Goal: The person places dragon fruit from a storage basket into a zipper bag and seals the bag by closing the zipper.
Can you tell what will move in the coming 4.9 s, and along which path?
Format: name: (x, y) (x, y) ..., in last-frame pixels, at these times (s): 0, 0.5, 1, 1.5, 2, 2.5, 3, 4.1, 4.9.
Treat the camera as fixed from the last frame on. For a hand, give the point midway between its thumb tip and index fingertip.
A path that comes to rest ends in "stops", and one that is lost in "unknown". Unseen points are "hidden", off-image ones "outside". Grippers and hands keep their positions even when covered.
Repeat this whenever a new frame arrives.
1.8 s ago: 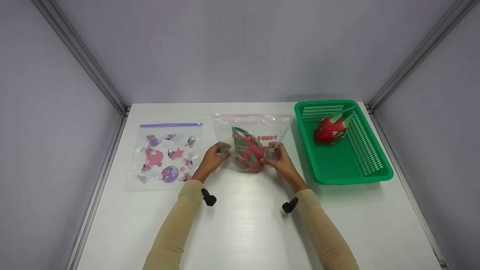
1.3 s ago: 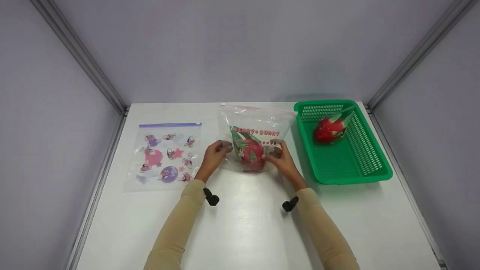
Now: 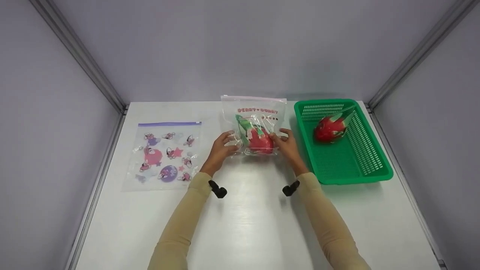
left hand: (237, 139) (235, 132) (234, 129) (228, 125) (226, 126) (224, 129) (220, 134) (193, 143) (170, 147)
right hand: (275, 131) (273, 128) (274, 125) (273, 127) (275, 127) (277, 127) (277, 129) (251, 144) (229, 153)

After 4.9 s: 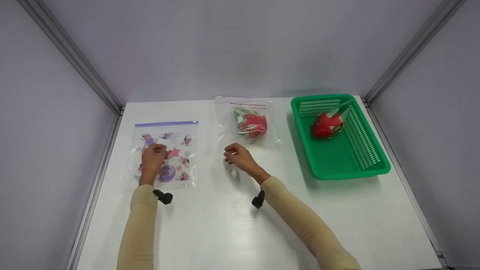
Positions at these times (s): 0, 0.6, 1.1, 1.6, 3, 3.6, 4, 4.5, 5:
purple-zipper bag with cartoon print: (165, 154) (165, 154) (163, 154) (171, 153) (177, 154) (178, 149) (180, 146) (184, 143) (190, 139)
left hand: (167, 147) (153, 152) (145, 154) (142, 156) (146, 153) (149, 149) (151, 148) (153, 145) (160, 141)
right hand: (226, 151) (217, 153) (211, 155) (209, 156) (208, 156) (210, 151) (213, 148) (218, 145) (224, 143)

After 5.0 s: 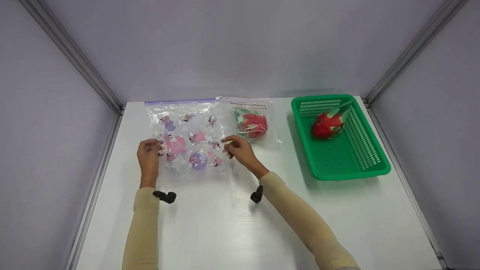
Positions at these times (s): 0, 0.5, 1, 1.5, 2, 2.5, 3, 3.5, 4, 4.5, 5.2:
purple-zipper bag with cartoon print: (190, 139) (197, 135) (202, 132) (211, 133) (218, 135) (226, 137) (231, 138) (229, 139) (231, 139) (232, 141) (232, 144)
left hand: (160, 141) (166, 138) (171, 135) (183, 135) (190, 137) (196, 138) (201, 136) (197, 129) (200, 122) (221, 116) (233, 113)
right hand: (224, 143) (232, 140) (235, 135) (242, 127) (249, 119) (255, 112) (257, 112) (254, 116) (254, 119) (253, 122) (253, 123)

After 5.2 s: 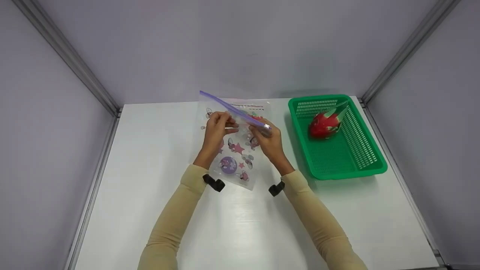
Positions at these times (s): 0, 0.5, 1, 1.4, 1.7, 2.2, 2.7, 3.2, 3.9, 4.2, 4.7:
left hand: (231, 115) (229, 114) (228, 117) (227, 115) (228, 114) (229, 119) (237, 122) (240, 126) (234, 129) (223, 127) (208, 125)
right hand: (251, 124) (250, 128) (248, 130) (243, 132) (240, 136) (244, 132) (241, 122) (243, 122) (247, 125) (254, 123) (262, 125)

